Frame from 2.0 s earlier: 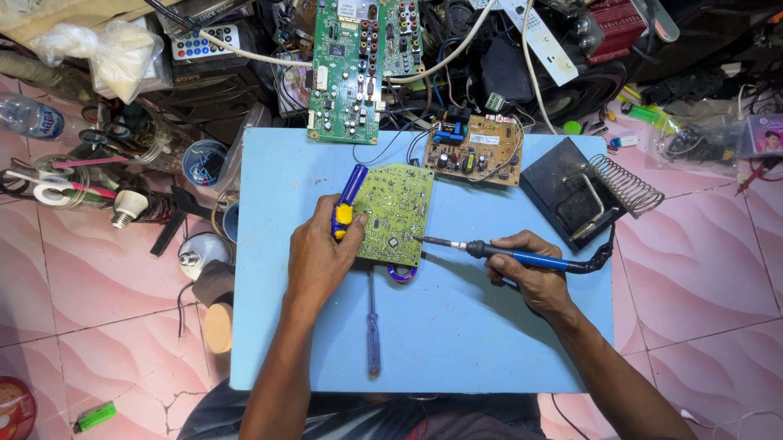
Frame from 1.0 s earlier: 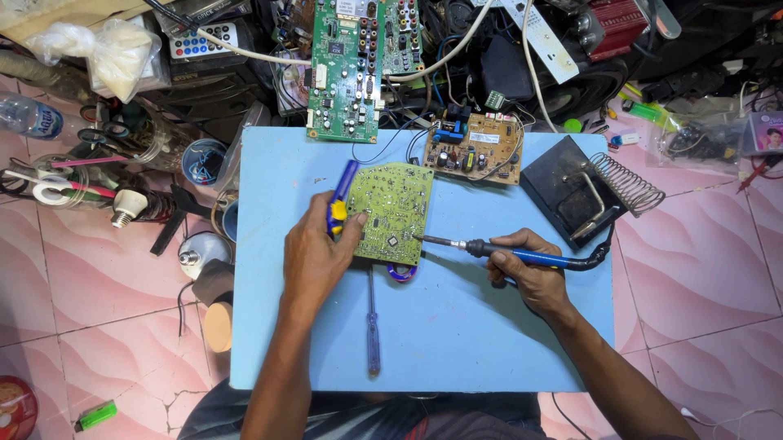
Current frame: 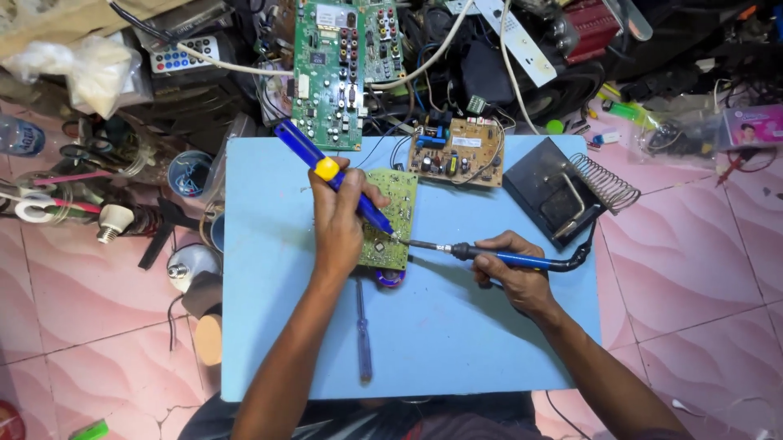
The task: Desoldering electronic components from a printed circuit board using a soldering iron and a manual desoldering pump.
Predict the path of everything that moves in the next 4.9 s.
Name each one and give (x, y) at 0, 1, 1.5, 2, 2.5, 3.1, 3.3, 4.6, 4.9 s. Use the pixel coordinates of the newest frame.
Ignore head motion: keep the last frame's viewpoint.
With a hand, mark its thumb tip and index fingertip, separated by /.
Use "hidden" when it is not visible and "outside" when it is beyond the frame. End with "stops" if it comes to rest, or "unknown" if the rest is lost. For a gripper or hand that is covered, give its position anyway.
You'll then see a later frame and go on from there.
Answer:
yellow-green circuit board: (384, 218) (384, 218) (384, 218) (372, 217) (372, 214) (387, 191) (394, 194) (404, 218) (405, 224)
blue and yellow desoldering pump: (341, 185) (362, 188) (341, 184) (306, 185) (312, 187) (299, 192) (305, 195) (315, 195) (317, 194)
blue-handled soldering iron: (489, 255) (489, 254) (499, 247) (500, 243) (510, 236) stops
left hand: (353, 173)/(350, 161) (384, 189)/(383, 179) (350, 174)/(347, 165) (344, 186)/(316, 189) (343, 196)/(330, 189) (341, 183)/(325, 176) (347, 187)/(333, 179) (357, 195)/(350, 188) (359, 194)/(353, 188)
right hand: (477, 260)/(476, 246) (476, 259)/(475, 245) (492, 247)/(489, 238) (502, 239)/(494, 232) (520, 230)/(508, 226) (517, 232)/(507, 228) stops

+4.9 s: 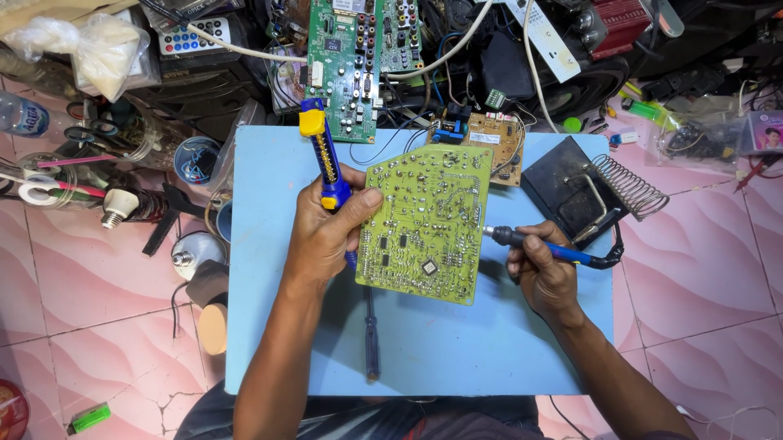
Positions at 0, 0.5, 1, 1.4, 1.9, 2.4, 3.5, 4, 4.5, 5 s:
yellow-green circuit board: (423, 225) (426, 231) (426, 234) (426, 233) (426, 239) (428, 239) (419, 227) (419, 221) (392, 199) (380, 189)
blue and yellow desoldering pump: (333, 191) (338, 191) (338, 191) (339, 190) (345, 191) (345, 191) (338, 189) (337, 191) (313, 175) (302, 171)
left hand: (376, 192)/(370, 185) (380, 196)/(376, 187) (381, 198)/(377, 189) (382, 196)/(378, 189) (384, 198)/(382, 191) (386, 199)/(382, 192) (381, 195)/(375, 188) (381, 195)/(372, 182) (354, 173)/(345, 169) (343, 164)/(334, 163)
right hand: (530, 237)/(520, 231) (530, 238)/(520, 231) (530, 237)/(519, 231) (530, 237)/(520, 231) (530, 237)/(519, 231) (531, 237)/(520, 231) (536, 234)/(525, 230) (535, 233)/(525, 228) (549, 232)/(534, 230) (538, 240)/(523, 234)

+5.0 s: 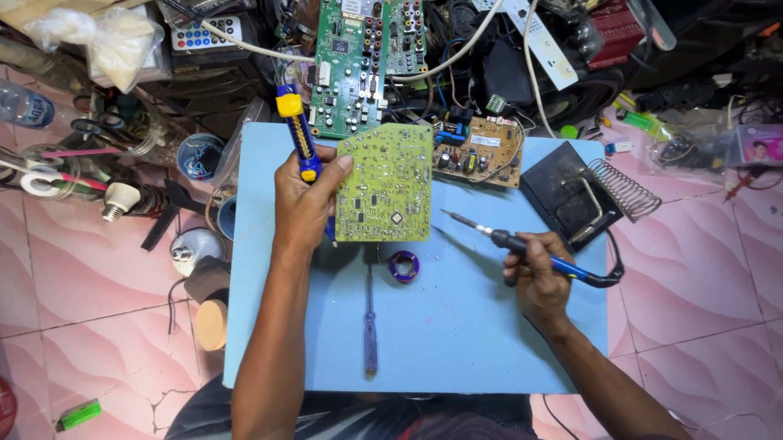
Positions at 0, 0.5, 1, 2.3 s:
blue-handled soldering iron: (524, 249) (521, 258) (538, 254) (744, 314)
right hand: (535, 240)/(519, 235) (531, 250)/(516, 244) (548, 253)/(539, 239) (767, 304)/(746, 312)

